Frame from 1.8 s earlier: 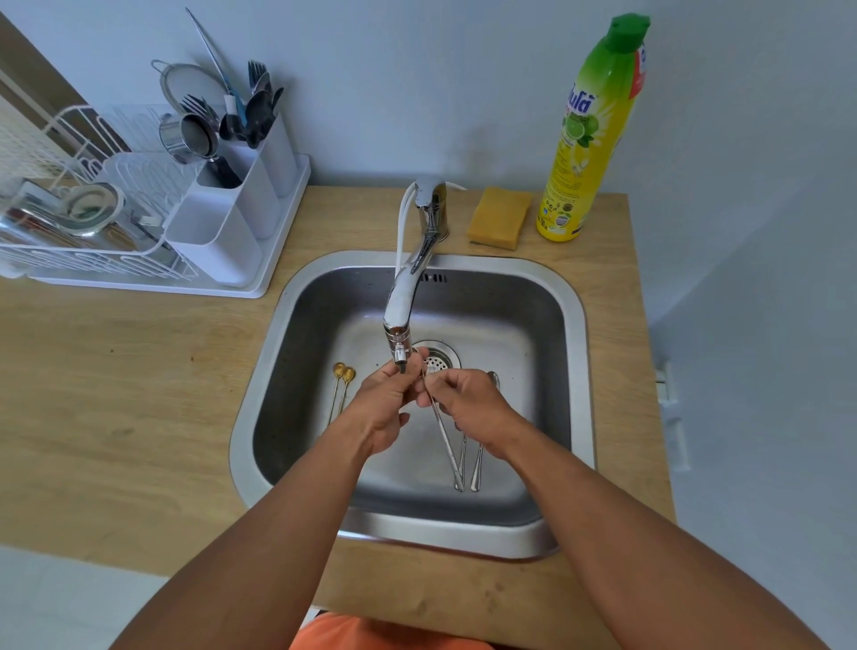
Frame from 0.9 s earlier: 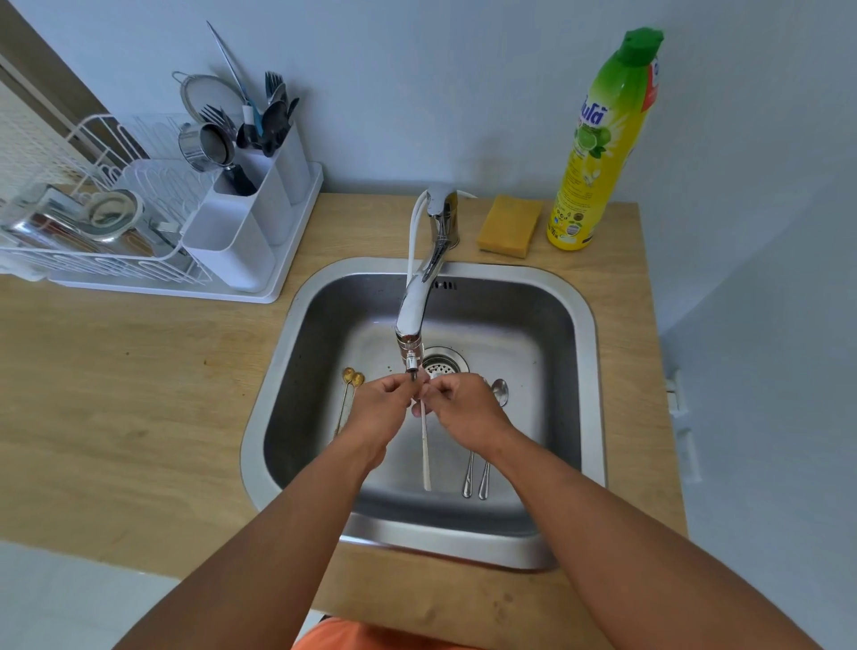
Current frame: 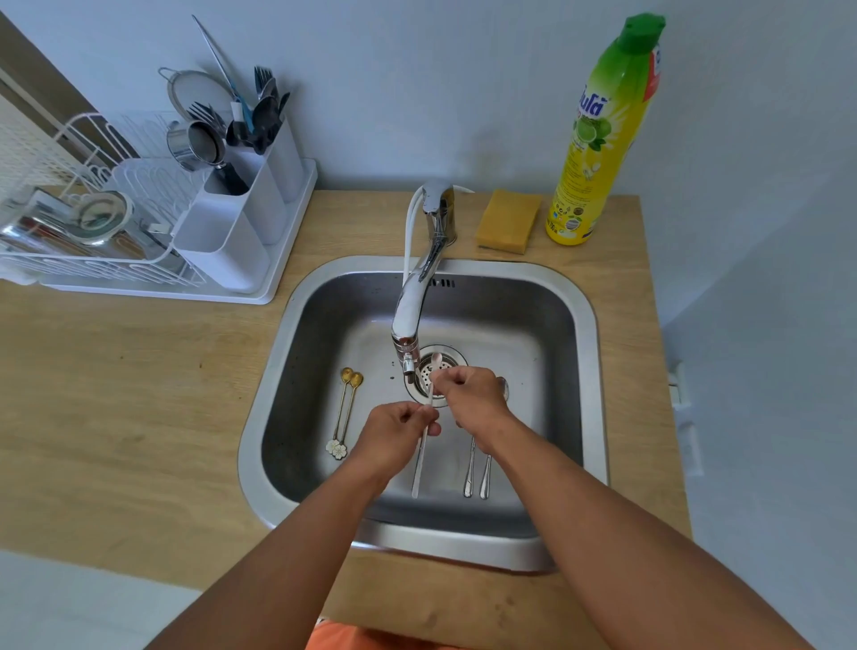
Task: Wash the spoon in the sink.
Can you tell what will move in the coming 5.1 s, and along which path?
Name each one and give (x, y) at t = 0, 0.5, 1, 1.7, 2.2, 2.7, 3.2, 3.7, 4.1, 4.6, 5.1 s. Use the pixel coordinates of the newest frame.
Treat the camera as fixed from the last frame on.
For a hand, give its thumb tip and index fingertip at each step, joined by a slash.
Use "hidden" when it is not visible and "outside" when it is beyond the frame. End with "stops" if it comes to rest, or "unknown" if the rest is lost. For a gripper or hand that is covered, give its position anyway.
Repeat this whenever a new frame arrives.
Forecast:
slim silver spoon with small bowl: (426, 425) (433, 379) (424, 396) (437, 402) (437, 415) (505, 432) (508, 447) (505, 439) stops
gold spoon with flower handle: (349, 414) (349, 414) (349, 414) (349, 414) (349, 414) (349, 414) (349, 414) (349, 415) (354, 414) (403, 434) (436, 437)
left hand: (428, 403)/(438, 414) (423, 390)/(435, 402) (413, 418)/(429, 428) (435, 404)/(445, 411) (438, 437)/(450, 445) (383, 419)/(381, 424) (354, 403)/(351, 400) (343, 408)/(343, 411) (352, 409)/(345, 418) (404, 427)/(393, 448) (414, 406)/(425, 411)
right hand: (435, 369)/(431, 382) (444, 341)/(440, 351) (440, 348)/(434, 361) (441, 350)/(434, 363) (434, 372)/(430, 380) (508, 388)/(507, 402) (519, 415)/(522, 419) (511, 406)/(516, 411) (478, 388)/(483, 397) (411, 408)/(413, 427) (425, 412)/(426, 418)

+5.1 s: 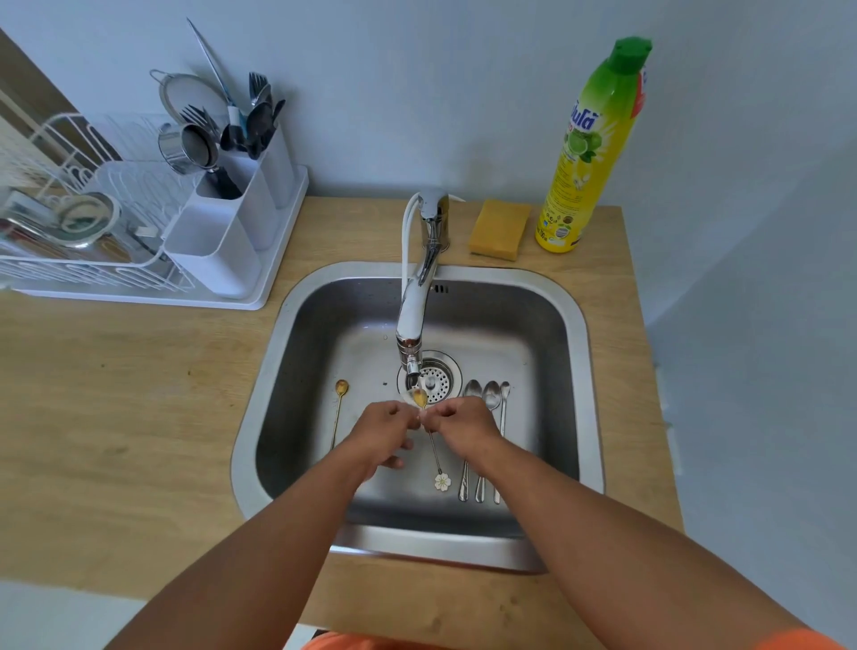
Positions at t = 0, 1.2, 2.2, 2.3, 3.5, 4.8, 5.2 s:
gold spoon with flower handle: (433, 441) (446, 427) (441, 433) (442, 433) (437, 423) (425, 431) (421, 415)
left hand: (410, 411)/(420, 416) (410, 386)/(419, 382) (421, 385)/(434, 382) (423, 382)/(437, 386) (408, 373)/(426, 387) (423, 381)/(430, 385) (421, 378)/(429, 389)
right hand: (421, 417)/(422, 422) (425, 401)/(425, 406) (430, 406)/(426, 414) (428, 408)/(424, 414) (425, 405)/(422, 417) (425, 398)/(415, 412) (419, 403)/(412, 417)

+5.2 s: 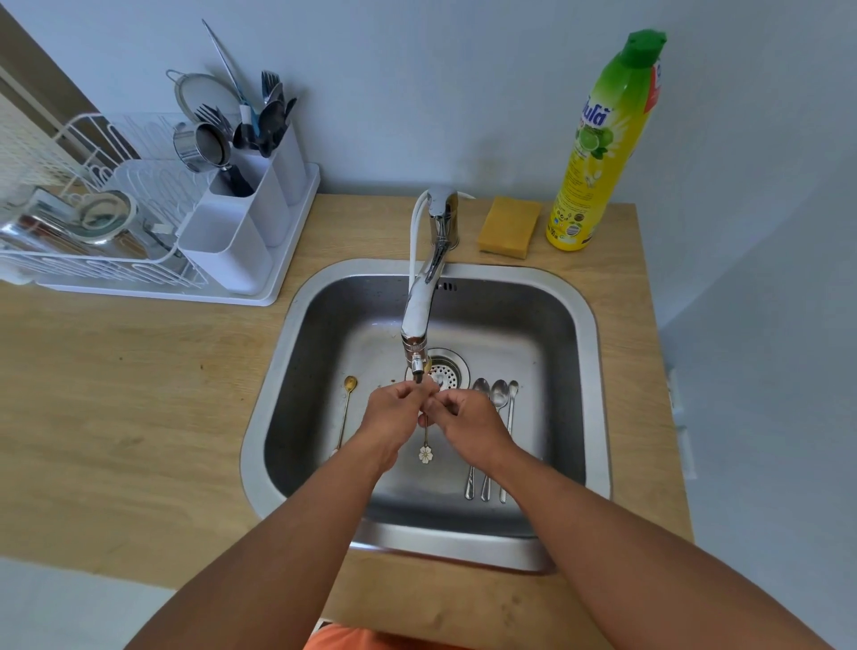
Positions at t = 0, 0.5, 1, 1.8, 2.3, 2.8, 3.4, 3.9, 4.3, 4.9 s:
gold spoon with flower handle: (427, 413) (415, 408) (434, 393) (510, 427) (513, 433) stops
gold spoon with flower handle: (344, 418) (344, 418) (344, 418) (342, 413) (345, 423) (381, 420) (435, 435) stops
left hand: (427, 376)/(436, 387) (422, 382)/(429, 398) (432, 406)/(440, 422) (345, 415)/(341, 420) (344, 422)/(339, 429) (380, 418)/(382, 439) (430, 421)/(430, 442) (434, 397)/(433, 404) (430, 390)/(434, 397) (417, 383)/(430, 394)
right hand: (425, 400)/(418, 414) (433, 384)/(428, 386) (440, 355)/(435, 365) (522, 428)/(516, 423) (523, 437)/(525, 428) (499, 409)/(503, 410) (432, 410)/(427, 415) (432, 410)/(435, 430) (437, 407)/(432, 419) (431, 404)/(427, 418)

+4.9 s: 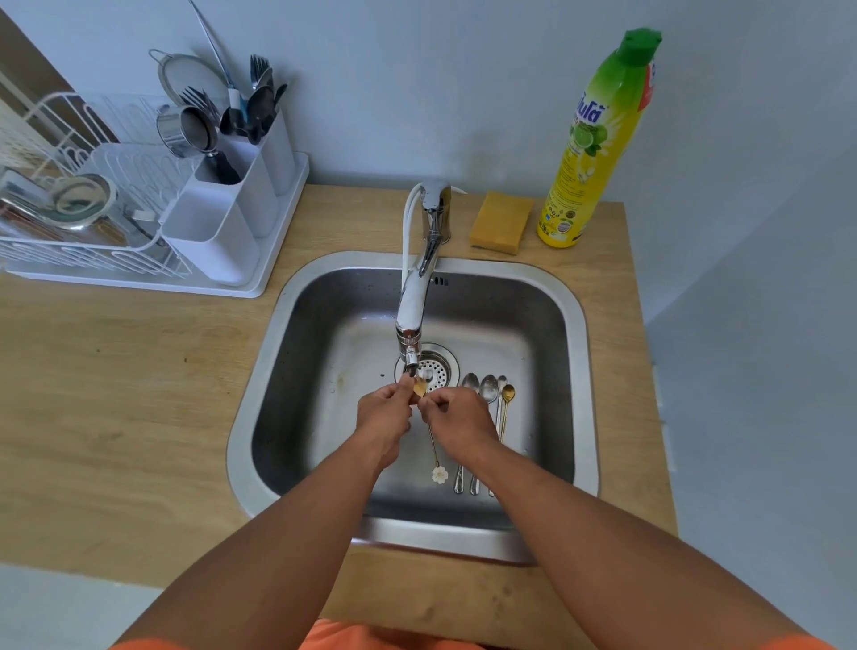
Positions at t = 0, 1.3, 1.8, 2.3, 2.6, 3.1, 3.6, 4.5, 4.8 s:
gold spoon with flower handle: (431, 433) (425, 426) (436, 419) (426, 427) (433, 419) (422, 418) (415, 407) (414, 399) (419, 384)
left hand: (408, 377)/(420, 388) (429, 362)/(422, 368) (420, 380)/(431, 364) (415, 370)/(416, 379) (410, 375)/(418, 378) (396, 362)/(420, 376) (414, 381)/(424, 396) (417, 374)/(429, 389) (422, 381)/(426, 404)
right hand: (422, 399)/(418, 412) (421, 392)/(415, 408) (429, 386)/(416, 400) (418, 395)/(411, 414) (424, 385)/(417, 405) (419, 385)/(410, 391) (413, 375)/(405, 381) (420, 367)/(411, 376) (427, 352)/(417, 361)

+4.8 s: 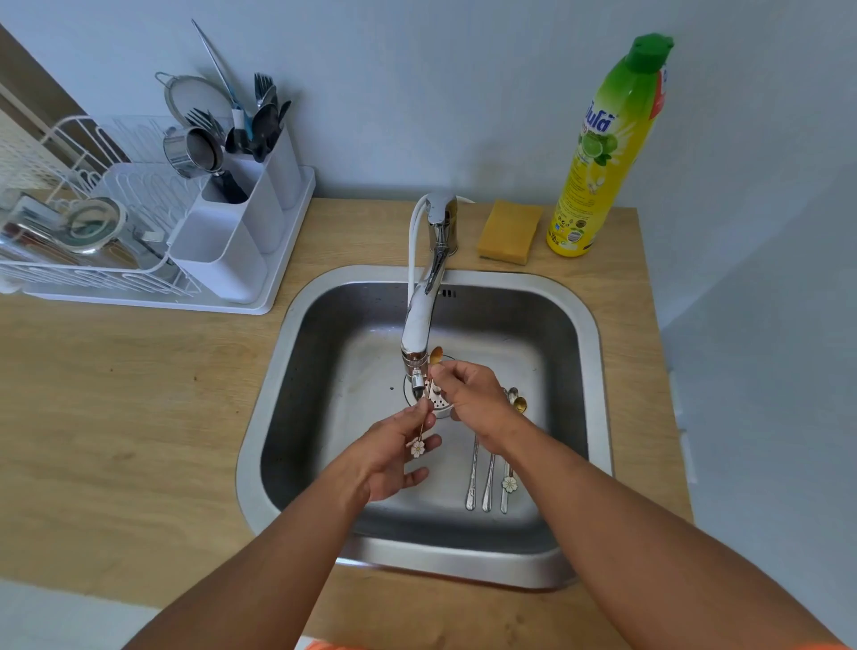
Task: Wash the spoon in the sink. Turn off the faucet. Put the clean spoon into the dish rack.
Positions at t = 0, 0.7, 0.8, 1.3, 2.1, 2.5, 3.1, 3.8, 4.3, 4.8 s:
gold spoon with flower handle: (427, 402) (428, 425) (430, 430) (501, 433) (523, 449) stops
long silver spoon: (475, 449) (475, 449) (475, 449) (475, 449) (475, 449) (475, 449) (475, 449) (475, 449) (476, 446) (412, 447)
left hand: (430, 398)/(435, 422) (427, 440)/(430, 444) (432, 447)/(435, 452) (415, 462)/(408, 470) (371, 411)/(364, 418) (360, 215)/(365, 208) (393, 244)/(440, 218) (443, 440)/(431, 447) (480, 434)/(460, 434) (415, 441)/(405, 446)
right hand: (435, 368)/(425, 377) (423, 395)/(418, 404) (420, 405)/(416, 414) (511, 415)/(504, 427) (530, 458)/(534, 449) (512, 436)/(515, 430) (498, 444)/(499, 447) (495, 440)/(499, 444) (496, 441)/(501, 445) (487, 437)/(494, 445)

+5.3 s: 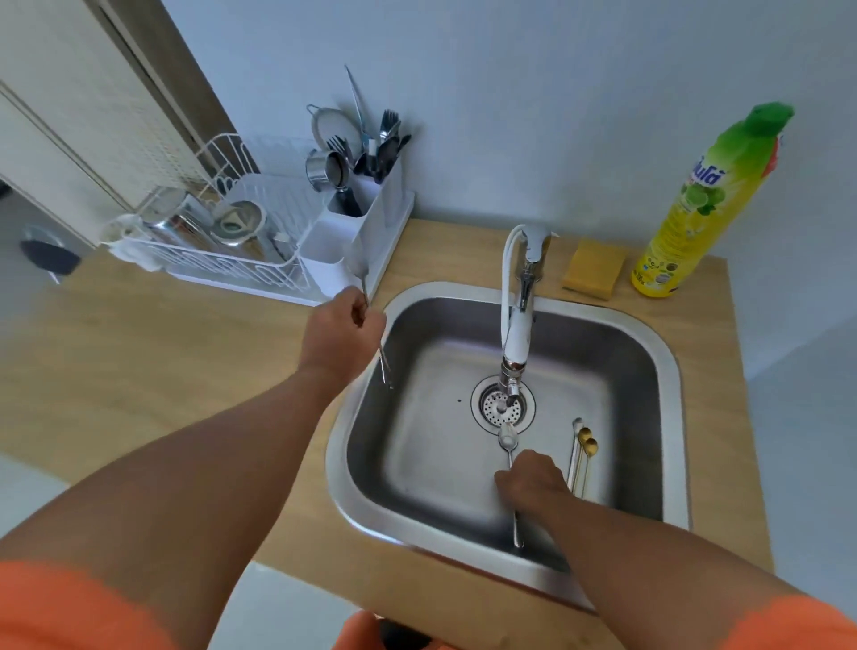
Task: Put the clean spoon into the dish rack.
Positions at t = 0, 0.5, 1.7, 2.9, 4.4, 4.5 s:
slim silver spoon with small bowl: (570, 469) (570, 469) (570, 469) (570, 469) (487, 441) (469, 415)
gold spoon with flower handle: (576, 472) (576, 472) (576, 472) (576, 472) (565, 476) (550, 473)
long silver spoon: (372, 322) (302, 187) (350, 228) stops
long silver spoon: (513, 485) (468, 446) (356, 233) (345, 220) stops
left hand: (370, 312)/(360, 324) (298, 189)/(297, 200) (320, 337)/(318, 330) (540, 446)/(531, 449) (496, 420)/(483, 422) (474, 398)/(461, 399)
right hand: (501, 471)/(513, 479) (464, 445)/(474, 447) (343, 234)/(340, 245) (588, 479)/(590, 481) (564, 467)/(567, 473) (548, 465)/(550, 472)

